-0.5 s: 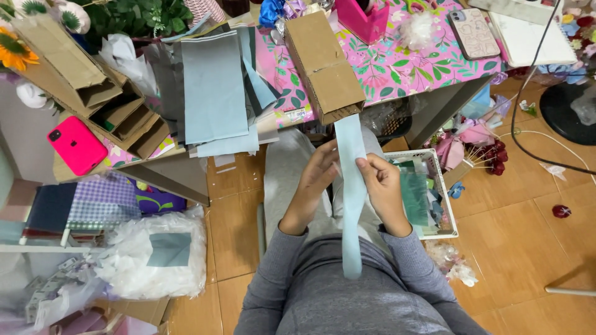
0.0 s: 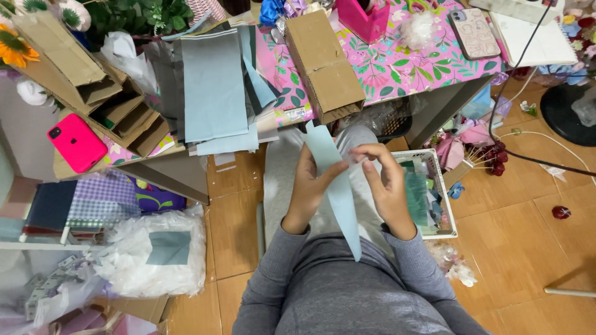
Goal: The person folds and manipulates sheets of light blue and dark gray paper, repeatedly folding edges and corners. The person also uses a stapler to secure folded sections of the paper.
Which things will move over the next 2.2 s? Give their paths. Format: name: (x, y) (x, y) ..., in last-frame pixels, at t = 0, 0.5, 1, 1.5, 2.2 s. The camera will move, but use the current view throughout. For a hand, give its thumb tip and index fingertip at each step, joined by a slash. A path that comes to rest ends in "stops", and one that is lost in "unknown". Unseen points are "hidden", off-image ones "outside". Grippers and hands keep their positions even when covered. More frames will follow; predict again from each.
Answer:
light blue paper strip: (337, 186) (340, 177) (356, 174) (349, 166) (343, 150)
left hand: (348, 165)/(332, 142) (340, 168)/(289, 120) (347, 154)/(338, 152) (342, 162)/(341, 169) (338, 163)/(340, 169)
right hand: (360, 159)/(353, 150) (359, 151)/(356, 155) (354, 152)/(350, 153) (356, 151)/(351, 153) (366, 141)/(360, 144)

